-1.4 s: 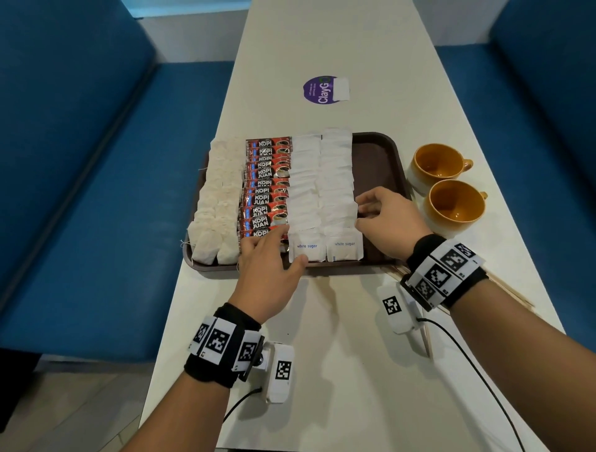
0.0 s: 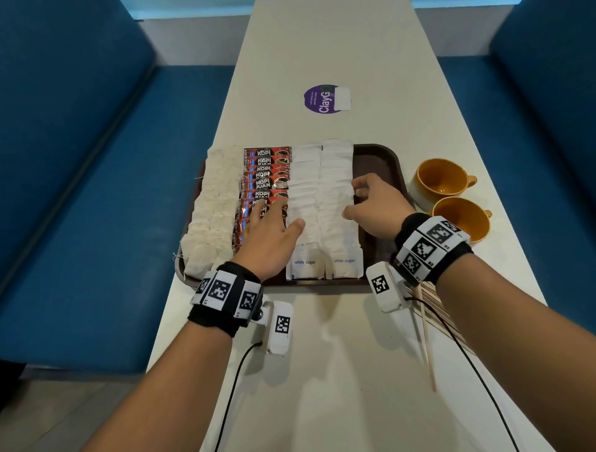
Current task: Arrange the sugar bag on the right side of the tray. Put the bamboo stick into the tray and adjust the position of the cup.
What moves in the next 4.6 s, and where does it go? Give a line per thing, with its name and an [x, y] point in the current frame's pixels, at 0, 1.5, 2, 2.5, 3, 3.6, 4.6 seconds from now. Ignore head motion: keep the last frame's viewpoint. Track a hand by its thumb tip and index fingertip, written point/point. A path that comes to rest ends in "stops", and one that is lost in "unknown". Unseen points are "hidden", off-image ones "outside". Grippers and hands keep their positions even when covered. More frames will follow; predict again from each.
bundle of bamboo stir sticks: [438, 314] [447, 294] [468, 343] [452, 358] [422, 339] [405, 334] [400, 333]
left hand: [298, 219]/[287, 198] [422, 323]/[440, 317] [454, 347]/[480, 299] [419, 354]/[428, 316] [407, 353]/[403, 328] [394, 361]/[393, 323] [389, 345]/[396, 324]
right hand: [345, 209]/[354, 181] [428, 327]/[470, 291] [462, 363]/[468, 320] [476, 417]/[473, 333] [443, 371]/[437, 334] [422, 373]/[416, 324] [415, 364]/[412, 336]

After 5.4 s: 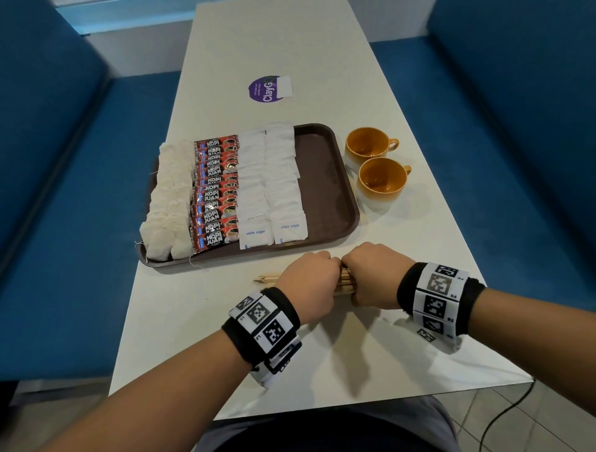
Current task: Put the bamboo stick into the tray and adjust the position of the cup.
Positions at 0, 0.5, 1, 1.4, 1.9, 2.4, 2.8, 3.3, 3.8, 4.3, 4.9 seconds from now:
bundle of bamboo stir sticks: [344, 281] [342, 276] [335, 226] [303, 224] [299, 227] [299, 248] [300, 264] [299, 259] [275, 192] [300, 150] [308, 155]
left hand: [330, 284]/[334, 275] [332, 282]/[336, 275] [347, 249]/[335, 247] [341, 242]/[328, 240] [342, 250]/[325, 234] [328, 258]/[320, 223] [331, 278]/[322, 255] [333, 264]/[317, 256] [320, 220]/[315, 233] [310, 219]/[292, 183] [287, 249]/[284, 214]
right hand: [354, 295]/[352, 283] [352, 289]/[350, 279] [334, 232]/[336, 211] [264, 161]/[264, 176] [267, 180]/[255, 147] [244, 195]/[250, 212] [245, 220]/[276, 233] [239, 207]/[276, 226] [237, 186]/[260, 138] [273, 133]/[278, 143] [299, 164]/[309, 162]

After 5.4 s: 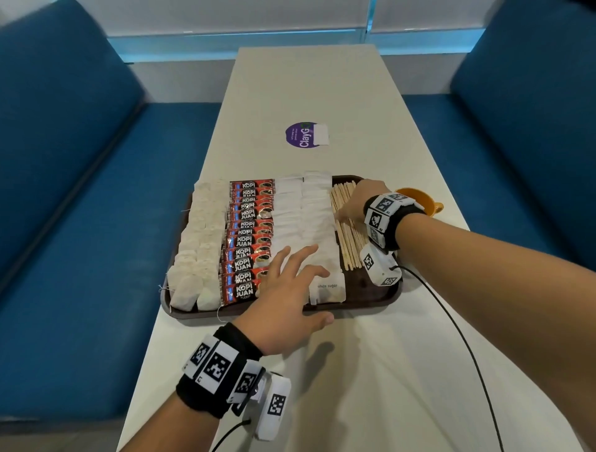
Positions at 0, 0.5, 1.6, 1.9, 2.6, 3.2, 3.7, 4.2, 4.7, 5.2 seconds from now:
bundle of bamboo stir sticks: [349, 226] [349, 229] [347, 218] [351, 223] [351, 218] [351, 217] [347, 213] [346, 214] [347, 215] [337, 167]
left hand: [333, 316]/[329, 274] [366, 282]/[352, 250] [377, 264]/[348, 229] [362, 257]/[353, 232] [364, 277]/[355, 263] [360, 274]/[351, 261] [365, 276]/[360, 241] [358, 269]/[347, 230] [345, 253]/[346, 221] [213, 308]/[221, 303]
right hand: [340, 212]/[356, 207] [350, 222]/[353, 223] [355, 241]/[358, 229] [367, 234]/[361, 227] [364, 263]/[367, 266] [362, 262]/[366, 264] [360, 255]/[357, 234] [353, 250]/[360, 229] [356, 246]/[353, 220] [373, 304]/[368, 292]

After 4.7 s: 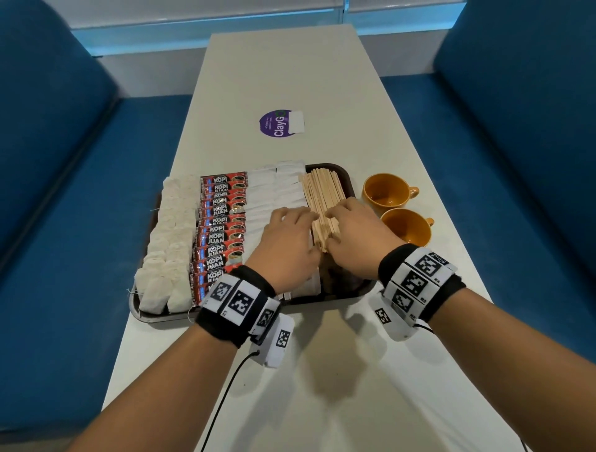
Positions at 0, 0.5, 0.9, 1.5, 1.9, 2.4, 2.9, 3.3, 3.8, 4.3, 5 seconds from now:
bundle of bamboo stir sticks: [325, 205] [312, 156] stops
brown tray with sachets: [253, 238] [253, 238] [253, 239] [252, 202] [248, 178] stops
orange and white cup: [385, 194] [385, 194] [385, 194] [385, 194] [385, 194] [385, 194] [385, 194] [385, 193] [374, 179] [358, 145] [348, 123]
orange and white cup: [406, 230] [406, 230] [406, 230] [406, 230] [406, 230] [406, 230] [406, 230] [406, 231] [398, 222] [391, 209] [388, 208]
left hand: [317, 244]/[318, 212] [182, 310]/[189, 304] [177, 318]/[179, 312] [179, 263]/[180, 262] [179, 232]/[182, 233] [184, 220]/[184, 224] [365, 229]/[368, 226] [399, 250]/[398, 243] [389, 235]/[387, 234] [383, 221]/[382, 220] [377, 222]/[377, 218]
right hand: [327, 237]/[325, 211] [345, 295]/[340, 283] [341, 296]/[335, 289] [327, 245]/[322, 243] [320, 213]/[312, 213] [311, 207]/[306, 201] [413, 191]/[408, 182] [395, 201]/[398, 177] [376, 184]/[385, 161] [356, 147]/[370, 130] [346, 122]/[362, 108]

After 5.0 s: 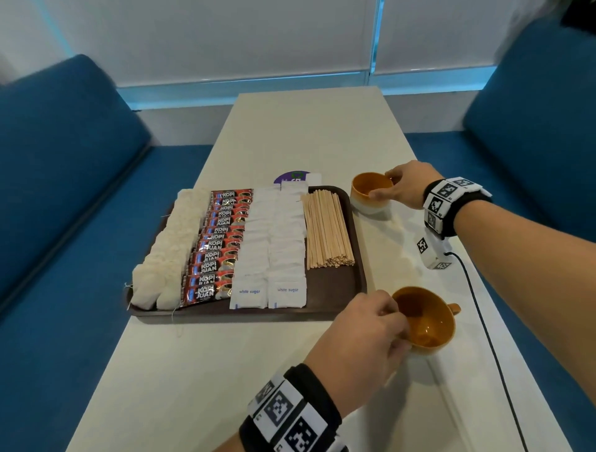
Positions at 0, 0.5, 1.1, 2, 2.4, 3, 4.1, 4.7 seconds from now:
orange and white cup: [423, 320] [422, 320] [420, 318] [384, 227] [381, 220] [377, 217] [377, 220] [375, 208]
left hand: [408, 340]/[408, 332] [411, 337]/[409, 333] [401, 331]/[388, 291] [354, 348]/[347, 301] [355, 349]/[348, 300] [285, 314]/[292, 306] [146, 324]/[98, 277] [153, 312]/[139, 289]
right hand: [369, 193]/[388, 177] [382, 206]/[393, 186] [413, 362]/[425, 288] [380, 243]/[393, 209] [376, 234]/[390, 200] [360, 253]/[362, 239] [370, 233]/[404, 193] [335, 243]/[341, 233]

